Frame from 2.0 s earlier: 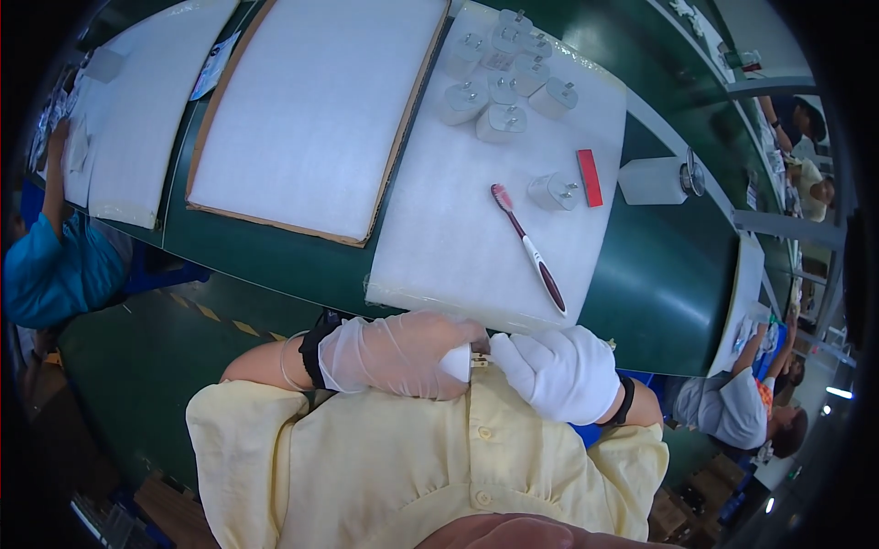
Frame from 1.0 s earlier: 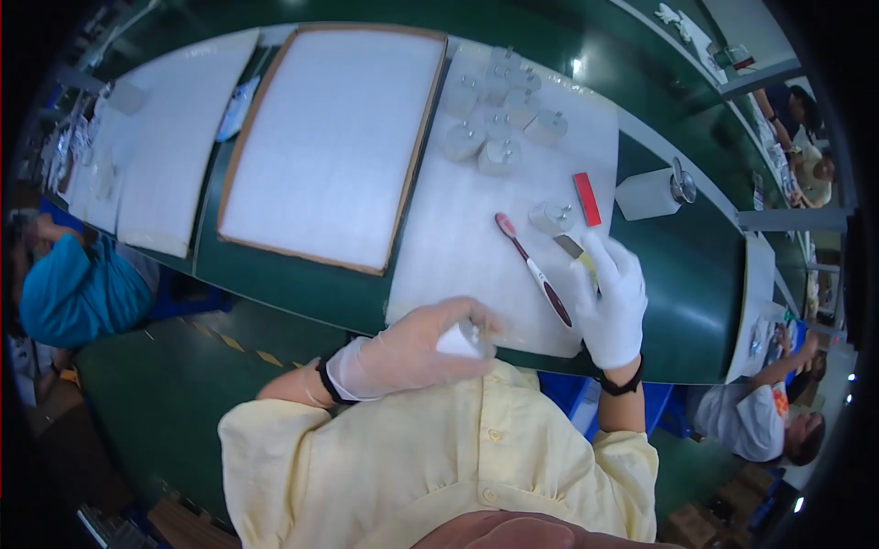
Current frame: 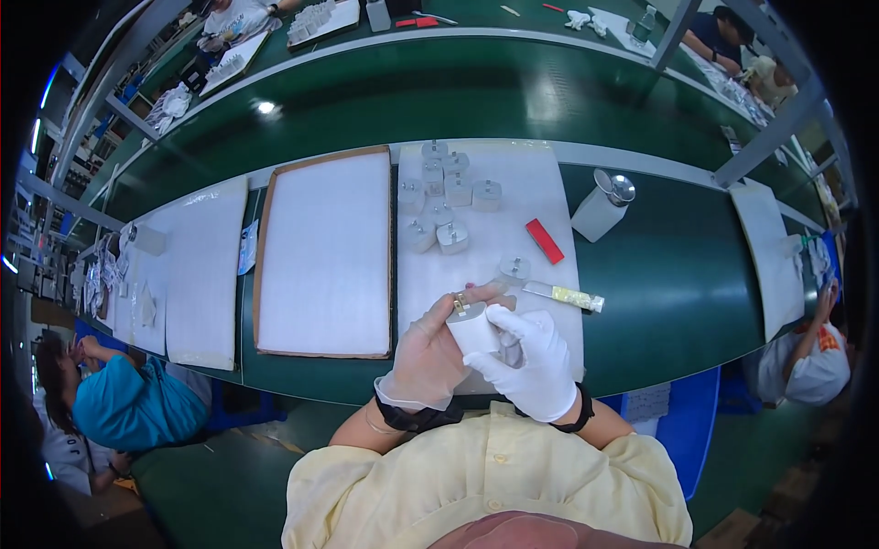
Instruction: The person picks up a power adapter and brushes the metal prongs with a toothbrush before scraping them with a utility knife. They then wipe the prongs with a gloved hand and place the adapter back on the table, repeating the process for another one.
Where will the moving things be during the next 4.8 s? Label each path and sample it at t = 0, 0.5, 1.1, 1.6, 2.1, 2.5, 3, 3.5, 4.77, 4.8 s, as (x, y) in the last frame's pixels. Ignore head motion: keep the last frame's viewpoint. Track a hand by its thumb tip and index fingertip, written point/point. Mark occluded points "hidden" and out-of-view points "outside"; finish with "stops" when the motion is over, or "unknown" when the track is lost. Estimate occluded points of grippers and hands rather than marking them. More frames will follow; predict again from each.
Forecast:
white power adapter: (474, 331) (532, 317) (546, 325) (535, 318) (526, 317) (536, 329) (527, 320) (519, 308) (596, 107) (592, 109)
left hand: (442, 296)/(487, 285) (508, 350)/(502, 286) (524, 348)/(522, 292) (517, 335)/(515, 282) (511, 333)/(511, 287) (533, 354)/(515, 304) (517, 320)/(508, 296) (501, 298)/(502, 290) (475, 299)/(476, 283) (474, 302)/(474, 284)
right hand: (473, 361)/(493, 309) (539, 322)/(520, 280) (581, 307)/(525, 289) (565, 299)/(521, 282) (544, 304)/(520, 280) (553, 294)/(509, 296) (544, 291)/(505, 311) (523, 281)/(509, 291) (594, 105)/(601, 95) (590, 108)/(597, 97)

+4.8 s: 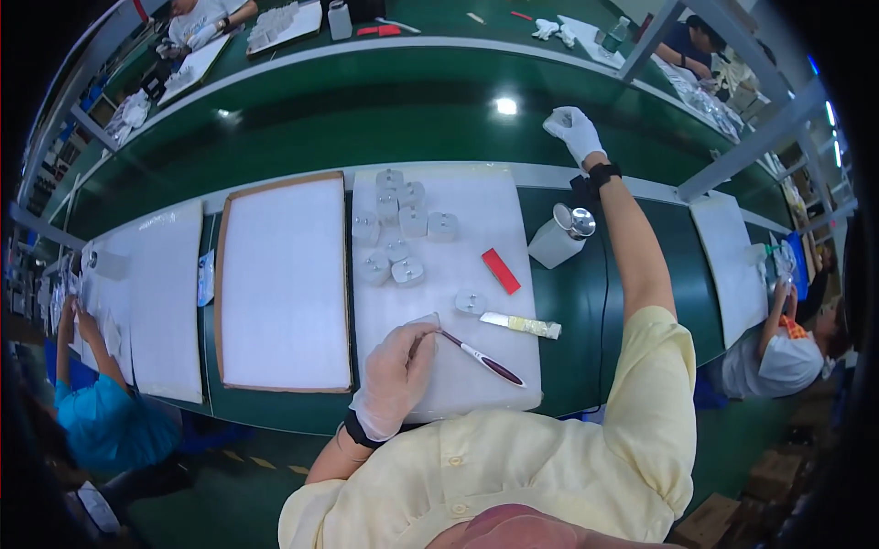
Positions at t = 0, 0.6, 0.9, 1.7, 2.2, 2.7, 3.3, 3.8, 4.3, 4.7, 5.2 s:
white power adapter: (552, 126) (603, 163) stops
white power adapter: (470, 302) (458, 307) (478, 324) (462, 350) (440, 352) (429, 365) (421, 359) (412, 364) (411, 373) (413, 375) (404, 400)
left hand: (430, 338)/(430, 320) (430, 350)/(432, 311) (447, 372)/(430, 318) (461, 375)/(452, 325) (439, 370)/(434, 315) (411, 357)/(439, 348) (435, 383)/(416, 329) (430, 380)/(402, 337) (431, 384)/(398, 349) (432, 390)/(397, 348) (426, 420)/(407, 362)
right hand: (550, 126)/(558, 114) (485, 332)/(474, 299) (470, 315)/(456, 306) (453, 333)/(438, 345) (443, 371)/(433, 326) (435, 373)/(427, 341) (435, 366)/(423, 329) (429, 374)/(419, 336) (429, 381)/(414, 342) (423, 388)/(412, 347) (421, 412)/(407, 378)

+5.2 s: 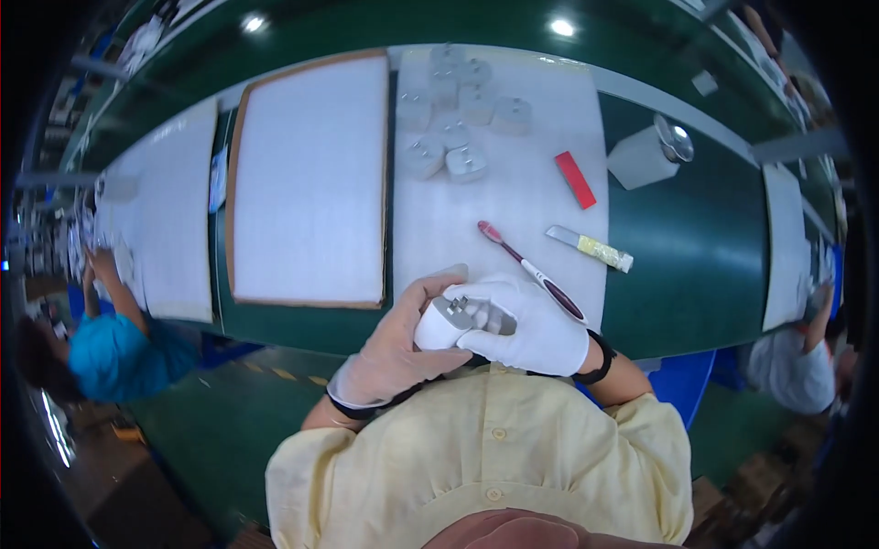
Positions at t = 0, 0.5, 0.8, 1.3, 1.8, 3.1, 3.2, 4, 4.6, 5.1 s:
white power adapter: (445, 323) (423, 322) (421, 302) (429, 310) (421, 301) (465, 358) (464, 343) (464, 325) stops
utility knife with yellowish handle: (591, 247) (591, 247) (591, 247) (591, 247) (591, 247) (589, 265) (573, 307) (552, 311) stops
maroon and white toothbrush: (532, 270) (525, 271) (526, 289) (477, 314) (516, 324) (486, 302) stops
left hand: (472, 354)/(455, 277) (448, 340)/(440, 299) (446, 319)/(439, 289) (446, 319)/(437, 286) (442, 311)/(431, 282) (484, 384)/(487, 344) (481, 367)/(483, 329) (482, 346)/(481, 309) stops
right hand: (467, 342)/(454, 297) (539, 278)/(539, 251) (538, 303)/(530, 274) (507, 341)/(480, 296) (533, 349)/(510, 304) (588, 279)/(583, 247) (573, 313)/(561, 287) (535, 338)/(507, 308) (524, 330)/(513, 309) (526, 326)/(513, 309)

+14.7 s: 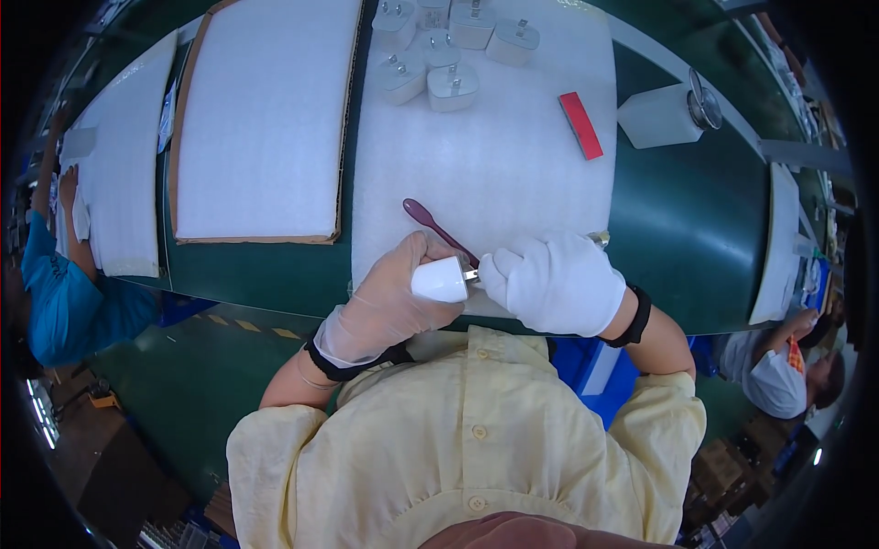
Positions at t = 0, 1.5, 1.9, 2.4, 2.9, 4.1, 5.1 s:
white power adapter: (439, 280) (439, 281) (437, 272) (439, 267) (437, 259) (439, 265) (444, 270)
utility knife with yellowish handle: (540, 259) (538, 260) (539, 259) (577, 264) (580, 257) (569, 273) (563, 264)
left hand: (463, 301)/(447, 262) (466, 299)/(447, 263) (466, 297)/(450, 259) (473, 311)/(475, 247) (468, 302)/(475, 232) (461, 301)/(468, 238) (462, 308)/(469, 249)
right hand: (505, 278)/(504, 267) (506, 282)/(500, 263) (521, 284)/(515, 272) (561, 284)/(533, 255) (536, 289)/(509, 252) (529, 294)/(498, 261) (520, 295)/(507, 276)

